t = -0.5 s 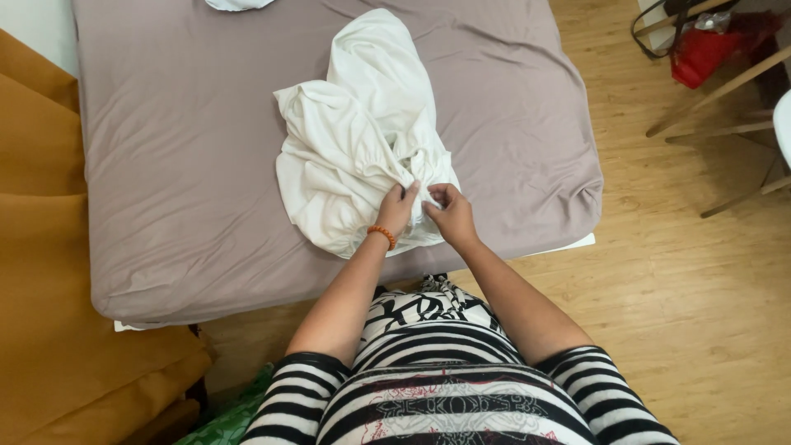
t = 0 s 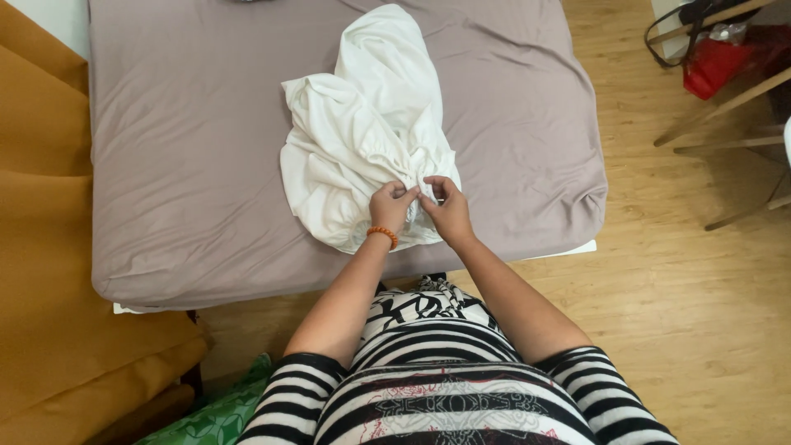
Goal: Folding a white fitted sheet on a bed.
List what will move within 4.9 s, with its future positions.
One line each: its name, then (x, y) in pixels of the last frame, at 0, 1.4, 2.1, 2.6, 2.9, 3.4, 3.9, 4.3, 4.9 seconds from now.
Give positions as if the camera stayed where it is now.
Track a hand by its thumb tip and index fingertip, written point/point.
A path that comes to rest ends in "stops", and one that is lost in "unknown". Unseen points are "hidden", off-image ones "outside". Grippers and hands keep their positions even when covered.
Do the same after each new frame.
white fitted sheet: (371, 136) (370, 133) (367, 131) (365, 132) (365, 131) (373, 123) (409, 105) (382, 99) (389, 104)
left hand: (417, 188)/(411, 188) (421, 186)/(418, 189) (429, 201)/(418, 200) (425, 209)/(409, 205) (428, 195)/(413, 198) (422, 102)/(406, 119) outside (290, 2)/(301, 30) (328, 13)/(334, 36)
right hand: (420, 197)/(426, 182) (426, 198)/(426, 179) (437, 190)/(431, 173) (417, 127)/(420, 126) (386, 158)/(382, 148) (441, 192)/(437, 186) (473, 171)/(462, 133) (478, 212)/(460, 187) (444, 246)/(426, 220)

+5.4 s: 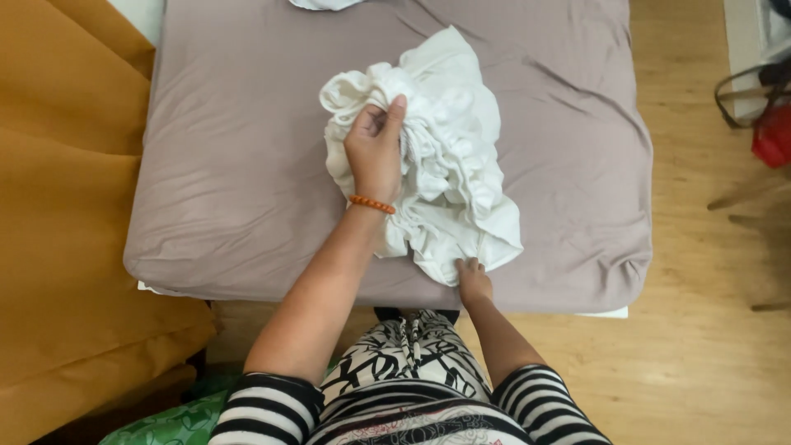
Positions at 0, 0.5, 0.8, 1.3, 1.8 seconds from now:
white fitted sheet: (433, 148) (396, 139) (443, 119) (435, 166) (440, 172)
left hand: (399, 101)/(400, 115) (280, 62)/(288, 70) (240, 120)/(249, 112) (294, 200)/(303, 197) (321, 212)/(329, 207)
right hand: (464, 280)/(458, 264) (568, 216)/(593, 221) (693, 190)/(706, 195) (597, 259)/(601, 242) (573, 268)/(597, 246)

